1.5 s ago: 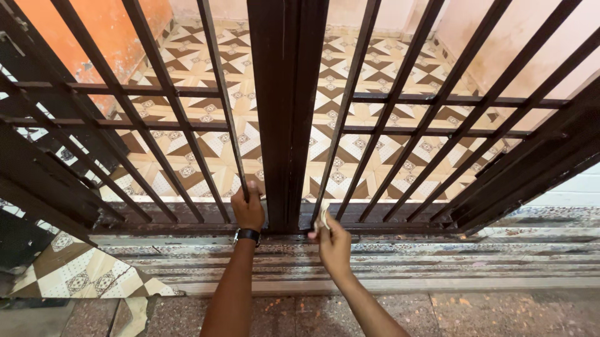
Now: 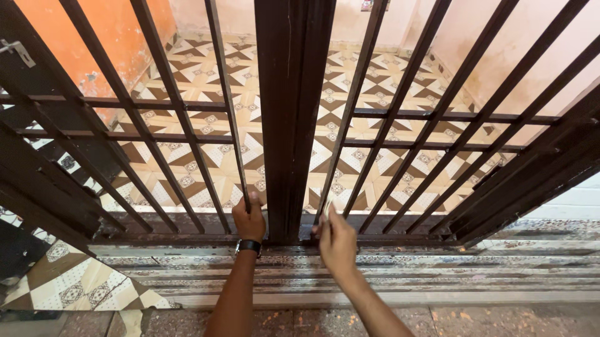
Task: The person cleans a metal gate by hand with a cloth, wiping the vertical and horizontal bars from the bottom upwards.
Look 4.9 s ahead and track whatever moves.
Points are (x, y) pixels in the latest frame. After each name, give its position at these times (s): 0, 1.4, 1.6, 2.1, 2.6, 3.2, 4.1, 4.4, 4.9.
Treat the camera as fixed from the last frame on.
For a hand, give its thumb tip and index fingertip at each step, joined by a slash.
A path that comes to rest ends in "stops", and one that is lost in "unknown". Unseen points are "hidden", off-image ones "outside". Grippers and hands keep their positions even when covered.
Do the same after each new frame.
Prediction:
small cream cloth: (327, 211) (334, 186) (342, 165) (341, 160) (349, 135) (350, 133) (346, 135) (348, 136) (333, 198)
left hand: (254, 192)/(260, 204) (254, 192)/(260, 205) (253, 191)/(259, 205) (252, 193)/(258, 205) (252, 190)/(258, 204) (252, 190)/(258, 202) (253, 194)/(257, 206) (252, 195)/(258, 208) (274, 233)/(249, 218)
right hand: (324, 216)/(319, 206) (331, 196)/(332, 175) (339, 178)/(338, 155) (335, 168)/(332, 147) (354, 150)/(356, 125) (347, 142)/(342, 122) (346, 143)/(350, 122) (349, 141)/(349, 121) (342, 203)/(337, 203)

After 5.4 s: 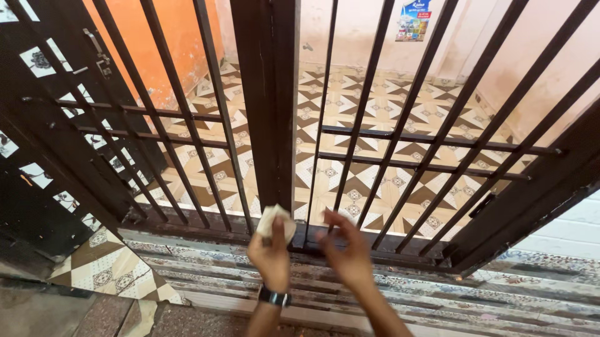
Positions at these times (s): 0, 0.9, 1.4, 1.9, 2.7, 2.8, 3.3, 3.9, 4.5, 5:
small cream cloth: (277, 224) (315, 150) (313, 145) (319, 140) (310, 180) (306, 183) (331, 191) (348, 184) (340, 130) (332, 138)
left hand: (278, 221)/(277, 215) (319, 160)/(307, 134) (317, 154)/(307, 131) (322, 146)/(308, 118) (309, 190)/(305, 164) (304, 192)/(300, 169) (321, 189)/(321, 185) (298, 161)/(303, 150) (295, 160)/(297, 139) (296, 157)/(295, 144)
right hand: (320, 238)/(327, 219) (361, 144)/(384, 125) (365, 144)/(376, 131) (367, 143)/(376, 130) (370, 146)/(376, 132) (370, 145)/(376, 132) (344, 208)/(351, 190) (346, 184)/(349, 181) (332, 125)/(328, 126) (325, 138)/(325, 130)

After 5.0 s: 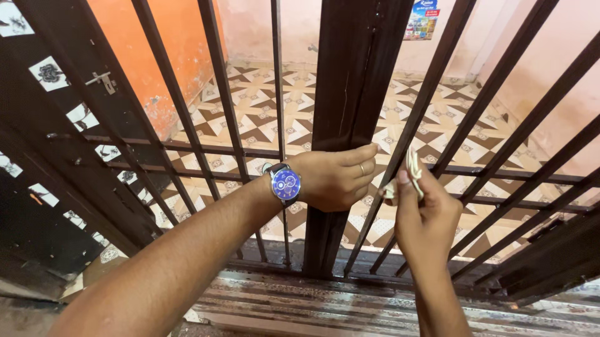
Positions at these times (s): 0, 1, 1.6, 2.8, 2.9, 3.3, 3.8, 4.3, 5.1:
small cream cloth: (410, 172) (412, 162) (412, 174) (405, 176) (402, 190) (401, 195) (403, 185) (401, 197) (396, 200)
right hand: (402, 173)/(399, 162) (403, 161)/(392, 163) (407, 170)/(409, 150) (401, 180)/(405, 157) (404, 200)/(410, 174) (398, 194)/(397, 177) (396, 186)/(383, 180) (393, 194)/(388, 180) (391, 198)/(392, 179)

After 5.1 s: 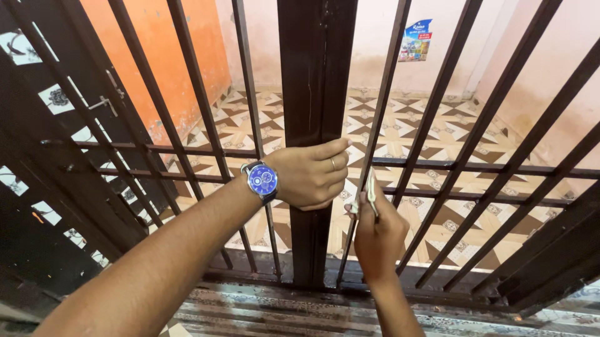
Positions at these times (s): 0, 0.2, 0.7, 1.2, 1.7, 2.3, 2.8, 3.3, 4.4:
small cream cloth: (368, 195) (363, 200) (368, 212) (369, 212) (364, 206) (361, 220) (350, 249) (352, 254) (360, 294)
left hand: (330, 193)/(326, 174) (332, 191)/(327, 172) (324, 190)/(323, 175) (328, 189)/(323, 176) (326, 183)/(324, 171) (329, 180)/(319, 170) (332, 173)/(320, 165) (331, 174)/(322, 164) (332, 171)/(317, 161)
right hand: (364, 193)/(365, 175) (363, 209)/(370, 187) (364, 216)/(359, 207) (361, 211)/(357, 202) (358, 206)/(354, 204) (357, 221)/(349, 222) (347, 250)/(352, 232) (350, 249)/(342, 249) (359, 295)/(355, 285)

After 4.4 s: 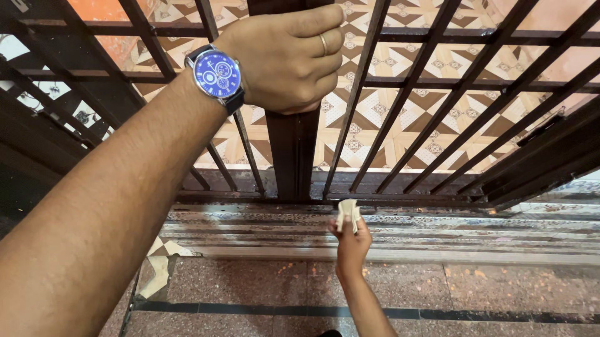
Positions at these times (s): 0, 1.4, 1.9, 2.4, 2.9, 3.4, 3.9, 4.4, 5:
small cream cloth: (348, 213) (328, 234) (337, 118) (414, 40) (398, 87) (379, 97) (334, 176) (335, 193) (334, 191)
left hand: (323, 76)/(302, 62) (322, 234)/(326, 231) (333, 129)/(330, 114) (396, 66)/(406, 24) (379, 101)/(386, 75) (367, 119)/(379, 94) (334, 192)/(334, 180) (333, 211)/(337, 189) (335, 196)/(330, 186)
right hand: (347, 215)/(343, 205) (349, 238)/(349, 229) (445, 127)/(455, 105) (447, 117)/(428, 125) (447, 117)/(429, 125) (448, 116)/(429, 124) (444, 115)/(427, 125) (440, 117)/(424, 129) (436, 119)/(422, 131)

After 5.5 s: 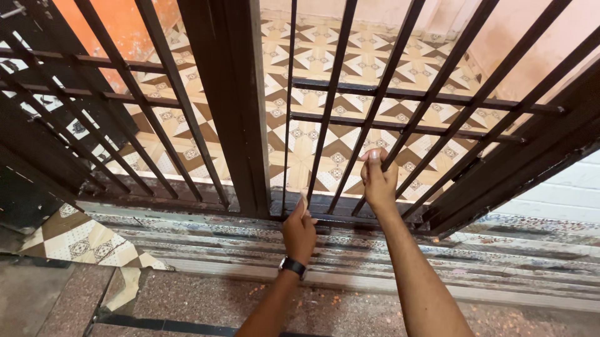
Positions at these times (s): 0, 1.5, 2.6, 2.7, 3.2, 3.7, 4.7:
small cream cloth: (304, 201) (304, 197) (309, 165) (313, 141) (316, 137) (305, 199) (298, 109)
left hand: (306, 211)/(303, 194) (312, 210)/(308, 193) (313, 179)/(311, 155) (310, 165)/(311, 135) (311, 161)/(313, 130) (309, 222)/(305, 192) (302, 132)/(292, 103)

